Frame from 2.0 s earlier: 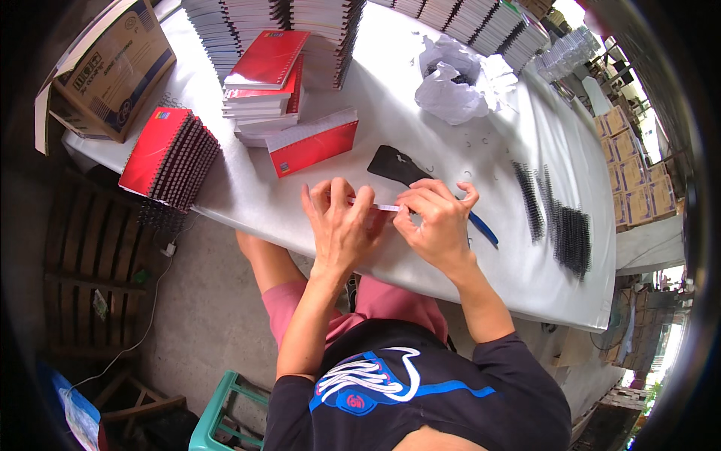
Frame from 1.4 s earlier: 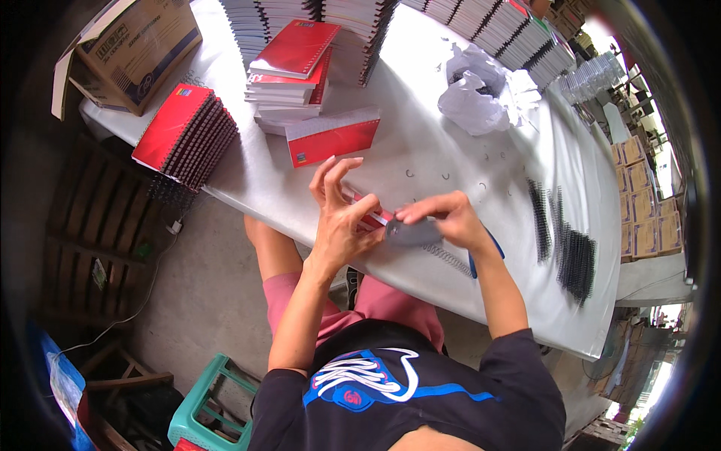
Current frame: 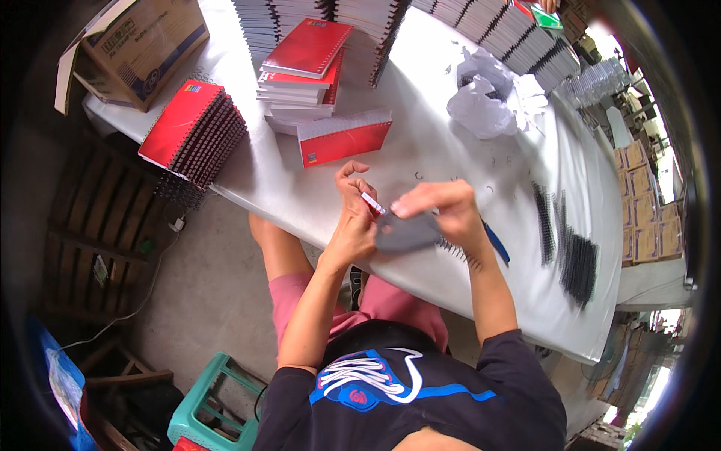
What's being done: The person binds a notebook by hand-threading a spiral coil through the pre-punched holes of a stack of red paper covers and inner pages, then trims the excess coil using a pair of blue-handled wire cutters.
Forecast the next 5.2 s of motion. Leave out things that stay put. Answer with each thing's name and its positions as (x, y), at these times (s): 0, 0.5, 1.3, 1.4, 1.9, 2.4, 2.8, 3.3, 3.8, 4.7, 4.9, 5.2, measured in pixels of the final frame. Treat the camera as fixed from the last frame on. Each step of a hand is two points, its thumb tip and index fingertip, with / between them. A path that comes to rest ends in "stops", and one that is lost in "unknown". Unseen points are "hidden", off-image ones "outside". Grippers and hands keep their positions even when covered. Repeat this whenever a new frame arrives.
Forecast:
black rubber pad: (407, 232) (455, 157) stops
blue-handled wire cutters: (492, 240) (492, 240) (429, 242) (427, 245) (446, 234) (494, 236) stops
red notebook: (374, 209) (399, 223) (399, 191) (397, 191) (381, 181) (238, 169) (185, 120) (177, 121) stops
red notebook: (345, 143) (345, 143) (345, 143) (345, 143) (345, 143) (345, 143) (345, 143) (345, 143) (345, 143) (359, 154) (358, 156) (351, 155)
black spiral coil: (446, 246) (417, 224) (411, 189) (409, 190) (380, 176) (206, 144) (164, 107) (152, 108) hidden hidden hidden hidden
black spiral coil: hidden hidden hidden hidden hidden hidden hidden hidden hidden (577, 194) (550, 194) (482, 195)
left hand: (414, 247)/(370, 187) (395, 219)/(363, 189) (390, 214)/(361, 195) (391, 215)/(361, 199) (361, 202)/(305, 185) (167, 213)/(142, 199) (145, 144)/(142, 136) (126, 151)/(122, 143) (390, 142)/(396, 97) (339, 155)/(352, 136) (341, 164)/(353, 139) (337, 171)/(355, 139)
right hand: (423, 211)/(404, 201) (467, 201)/(483, 168) (412, 266)/(411, 234) (411, 269)/(409, 237) (443, 252)/(447, 222) (284, 139)/(287, 77) (195, 92)/(203, 71) (210, 130)/(192, 89) (541, 225)/(558, 211) (566, 212)/(564, 196) (537, 206)/(526, 196) (478, 199)/(458, 190)

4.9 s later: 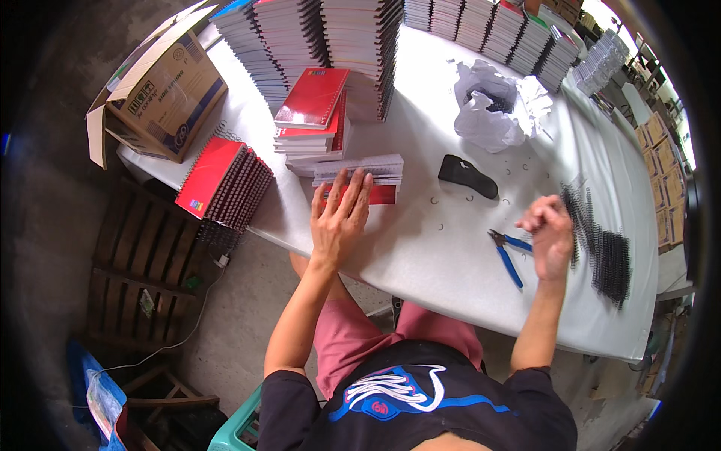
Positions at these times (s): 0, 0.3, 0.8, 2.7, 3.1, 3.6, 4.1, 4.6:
black rubber pad: (467, 176) (467, 176) (467, 176) (467, 176) (467, 176) (467, 176) (489, 174) (484, 241)
red notebook: (366, 194) (360, 193) (358, 204) (386, 246) (384, 243) (392, 240) (403, 234) (401, 251)
black spiral coil: (562, 197) (488, 213) (464, 211) (442, 248) (446, 247) (454, 253) (468, 240) (459, 252)
left hand: (361, 198)/(367, 175) (358, 206)/(368, 174) (369, 210)/(367, 172) (429, 248)/(402, 238) (432, 244)/(404, 231) (429, 252)/(409, 232) (426, 236)/(400, 216) (418, 253)/(396, 240)
right hand: (548, 213)/(536, 204) (484, 217)/(465, 211) (462, 221)/(439, 212) (447, 245)/(434, 239) (447, 245)/(435, 241) (454, 243)/(441, 228) (489, 192)/(483, 172) (452, 232)/(440, 225)

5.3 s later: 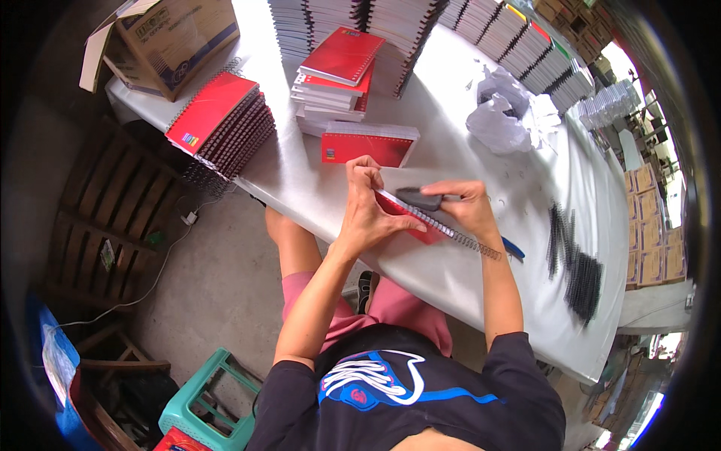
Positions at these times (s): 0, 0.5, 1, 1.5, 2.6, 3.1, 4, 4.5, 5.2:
black rubber pad: (420, 198) (446, 206) (450, 171) (484, 184) stops
blue-handled wire cutters: (510, 248) (510, 248) (510, 248) (497, 246) (454, 232) (465, 237) (483, 246) stops
red notebook: (408, 216) (412, 220) (411, 215) (416, 209) (387, 184) (277, 185) (221, 107) (210, 108) (210, 108)
red notebook: (366, 149) (366, 149) (366, 149) (366, 149) (366, 149) (366, 149) (366, 149) (366, 149) (370, 172)
black spiral coil: (453, 233) (434, 224) (430, 212) (437, 195) (391, 167) (277, 153) (237, 123) hidden hidden
left hand: (424, 230)/(380, 179) (424, 233)/(378, 180) (410, 208)/(380, 182) (397, 202)/(390, 186) (360, 195)/(336, 180) (150, 261)/(146, 239) (159, 112)/(195, 105) (384, 176)/(398, 133) (398, 172)/(414, 139)
right hand: (442, 207)/(429, 197) (429, 199)/(413, 187) (462, 193)/(456, 171) (489, 258)/(500, 237) (447, 246)/(453, 222) (313, 163)/(279, 132) (220, 107)/(264, 62) (493, 178)/(514, 153) (571, 240)/(581, 227)

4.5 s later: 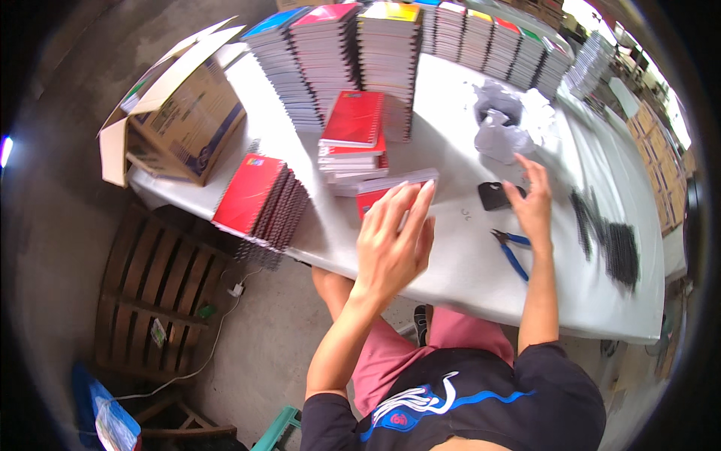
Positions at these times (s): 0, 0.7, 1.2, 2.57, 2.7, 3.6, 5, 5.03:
black rubber pad: (497, 196) (497, 196) (497, 196) (497, 196) (497, 196) (497, 196) (504, 276) (505, 272)
red notebook: (377, 201) (408, 213) (396, 210) (436, 248) (437, 248) (437, 246) (455, 259) (453, 259)
black spiral coil: hidden hidden (585, 214) (498, 218) (499, 230) (494, 242) (534, 280) (530, 271)
left hand: (416, 219)/(418, 182) (426, 209)/(432, 176) (409, 218)/(407, 185) (456, 252)/(443, 244) (471, 258)/(447, 242) (470, 250)/(449, 238) (469, 262)/(445, 251) (468, 262)/(443, 251)
right hand: (509, 187)/(520, 157) (596, 213)/(601, 197) (574, 207)/(572, 184) (502, 226)/(490, 209) (502, 236)/(492, 223) (485, 250)/(478, 237) (508, 257)/(505, 249) (505, 256)/(500, 249)

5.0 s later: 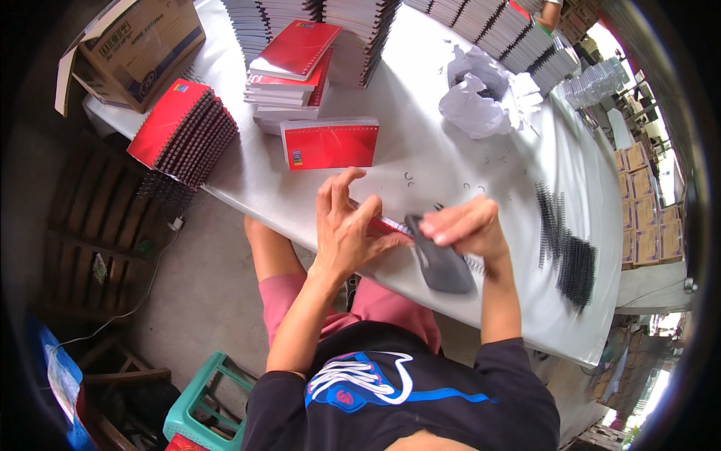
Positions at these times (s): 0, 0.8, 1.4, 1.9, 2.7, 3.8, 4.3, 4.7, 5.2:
black rubber pad: (442, 259) (427, 238) (421, 208) (375, 216) (484, 179) stops
blue-handled wire cutters: (439, 207) (439, 207) (439, 207) (439, 207) (448, 235) (472, 235) stops
red notebook: (384, 228) (367, 216) (388, 220) (354, 197) (375, 191) (355, 185) (147, 108) (163, 120) (163, 120)
black spiral coil: (473, 265) (387, 222) (427, 232) (424, 236) (389, 182) (360, 159) (124, 94) (145, 107) hidden
left hand: (402, 235)/(374, 216) (400, 236)/(348, 189) (402, 233)/(351, 183) (397, 233)/(351, 182) (373, 200)/(356, 188) (312, 191)/(300, 172) (116, 148)/(113, 140) (126, 157)/(114, 156) (318, 158)/(283, 134)
right hand: (448, 239)/(441, 230) (425, 210)/(409, 204) (407, 206)/(395, 197) (396, 200)/(381, 190) (432, 250)/(438, 219) (448, 225)/(470, 195) (174, 63)/(188, 47) (211, 107)/(214, 76) (353, 143)/(375, 120)

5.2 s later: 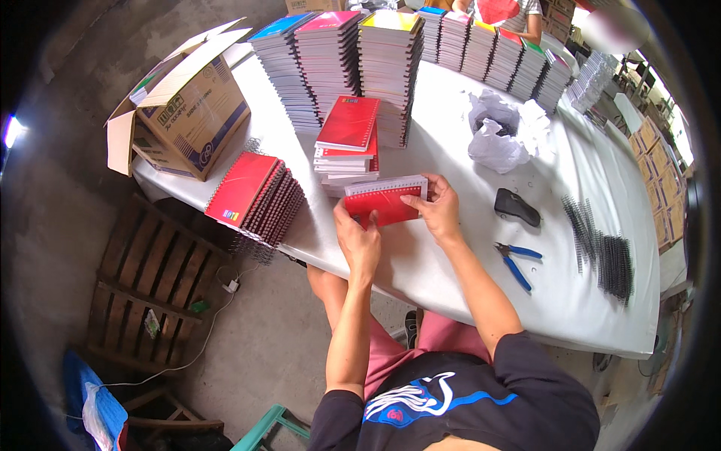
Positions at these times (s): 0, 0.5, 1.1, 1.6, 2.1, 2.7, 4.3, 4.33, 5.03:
red notebook: (384, 204) (385, 207) (392, 217) (399, 221) (399, 210) (401, 210) (430, 263) (429, 263) (423, 257)
black spiral coil: hidden hidden hidden hidden (588, 204) (425, 198) (482, 253) (480, 253) (484, 243)
left hand: (377, 215)/(344, 197) (379, 220)/(368, 188) (374, 223)/(370, 218) (395, 235)/(386, 206) (389, 226)/(402, 198) (391, 219)/(390, 185) (423, 266)/(426, 249) (423, 266)/(426, 248) (453, 260)/(425, 248)
right hand: (404, 198)/(418, 175) (404, 226)/(426, 191) (501, 219)/(517, 183) (576, 234)/(579, 228) (594, 212)/(596, 197) (441, 198)/(421, 171) (464, 256)/(454, 235) (463, 256)/(452, 237) (480, 248)/(472, 232)

